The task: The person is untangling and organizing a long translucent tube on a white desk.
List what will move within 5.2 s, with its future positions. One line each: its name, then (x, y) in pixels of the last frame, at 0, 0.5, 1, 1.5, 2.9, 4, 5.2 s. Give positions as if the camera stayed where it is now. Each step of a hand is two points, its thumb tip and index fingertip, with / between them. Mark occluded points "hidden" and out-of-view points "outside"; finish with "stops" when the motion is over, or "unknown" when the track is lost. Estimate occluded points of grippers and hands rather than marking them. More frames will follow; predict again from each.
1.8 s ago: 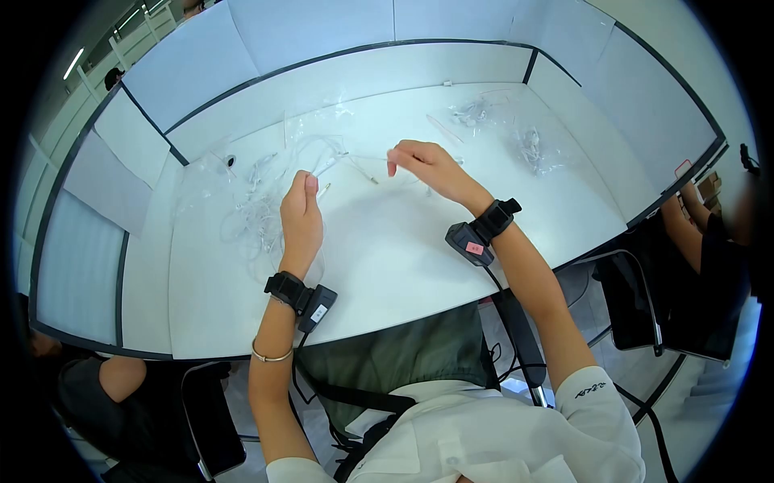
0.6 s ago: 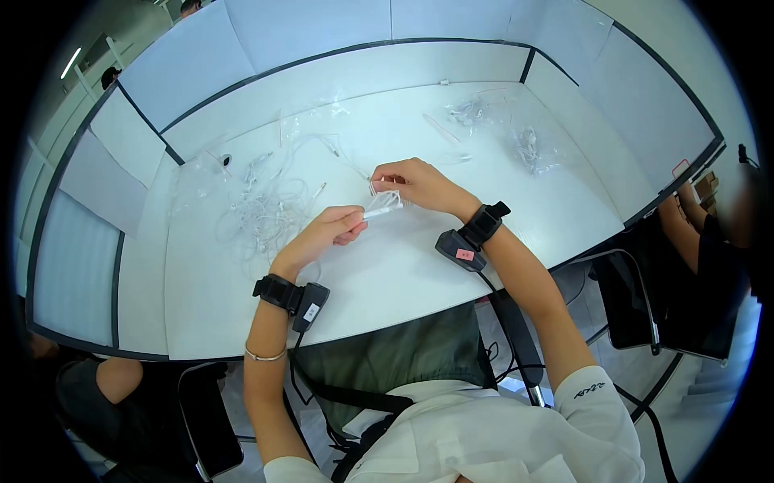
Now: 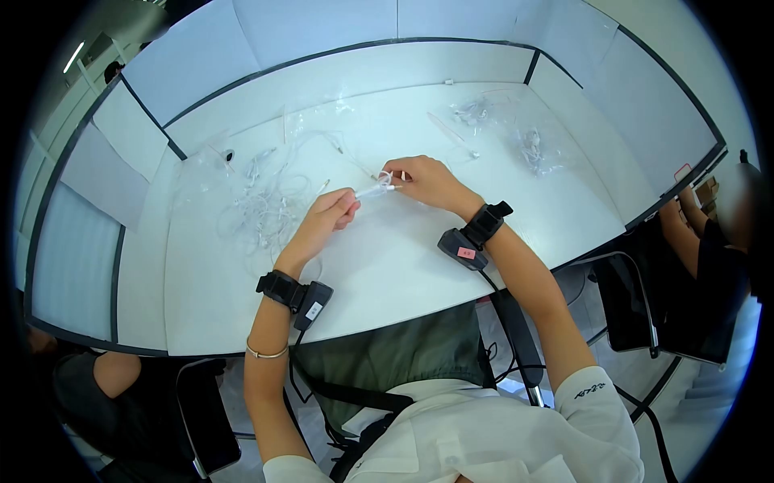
long white translucent cable: (373, 190) (358, 180) (360, 184) (360, 186) (362, 171) (408, 161) (416, 178)
left hand: (353, 193)/(351, 215) (340, 184)/(342, 207) (348, 188)/(351, 210) (346, 187)/(351, 211) (338, 175)/(351, 201) (313, 181)/(306, 169) (353, 190)/(362, 198)
right hand: (385, 181)/(384, 177) (375, 180)/(366, 167) (371, 183)/(371, 177) (372, 187)/(370, 181) (378, 166)/(376, 162) (502, 112)/(523, 100) (365, 184)/(358, 173)

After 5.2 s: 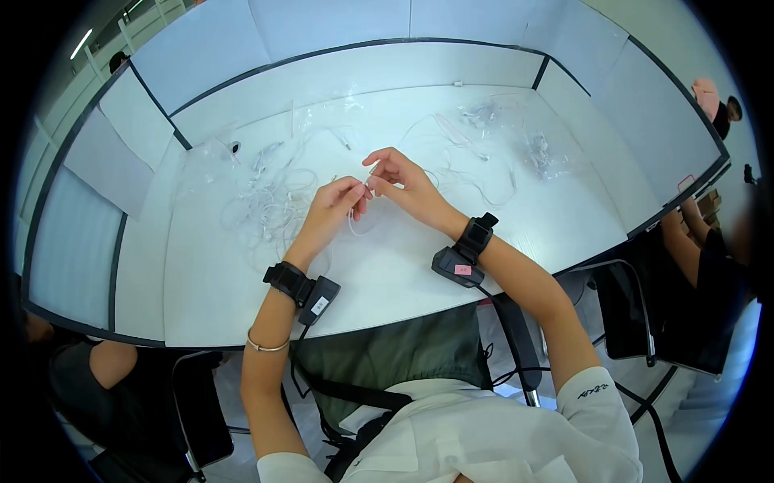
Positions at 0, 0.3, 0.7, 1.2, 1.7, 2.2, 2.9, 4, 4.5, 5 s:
long white translucent cable: (423, 178) (417, 173) (419, 169) (421, 165) stops
left hand: (360, 187)/(369, 195) (336, 168)/(348, 178) (335, 171)/(345, 183) (348, 185)/(354, 196) (361, 192)/(365, 201) (361, 188)/(373, 210) (362, 189)/(367, 214) (369, 195)/(371, 211) (366, 192)/(374, 207) (362, 192)/(368, 208)
right hand: (373, 181)/(366, 170) (360, 215)/(354, 207) (366, 215)/(367, 211) (372, 190)/(370, 183) (373, 191)/(372, 185) (373, 194)/(370, 188) (371, 190)/(369, 188) (372, 182)/(373, 183) stops

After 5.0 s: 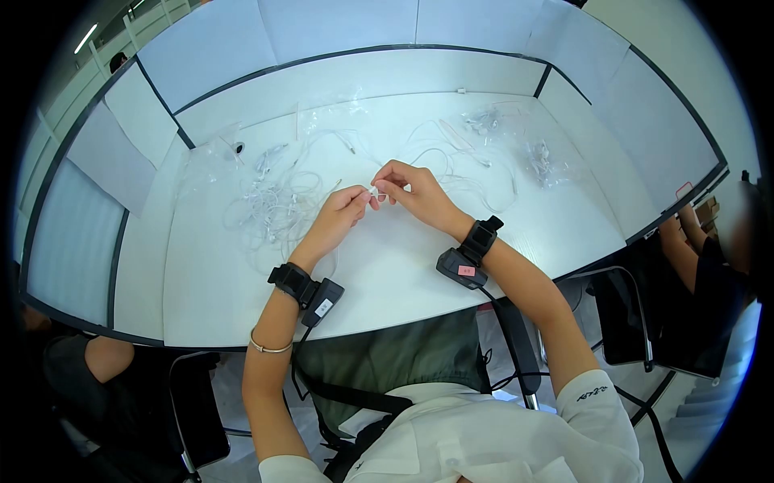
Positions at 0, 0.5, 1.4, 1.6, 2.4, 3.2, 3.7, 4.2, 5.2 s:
left hand: (367, 195)/(373, 211) (368, 199)/(366, 217) (367, 195)/(359, 212) (355, 184)/(352, 203) (362, 183)/(366, 200) (363, 186)/(364, 204) (367, 190)/(368, 210) (368, 192)/(368, 215) (368, 193)/(364, 215)
right hand: (379, 185)/(379, 185) (379, 202)/(379, 191) (377, 193)/(380, 189) (384, 182)/(385, 180) (372, 195)/(372, 191) (374, 191)/(378, 190) (380, 189)/(381, 179) (384, 187)/(380, 183) (386, 186)/(387, 181)

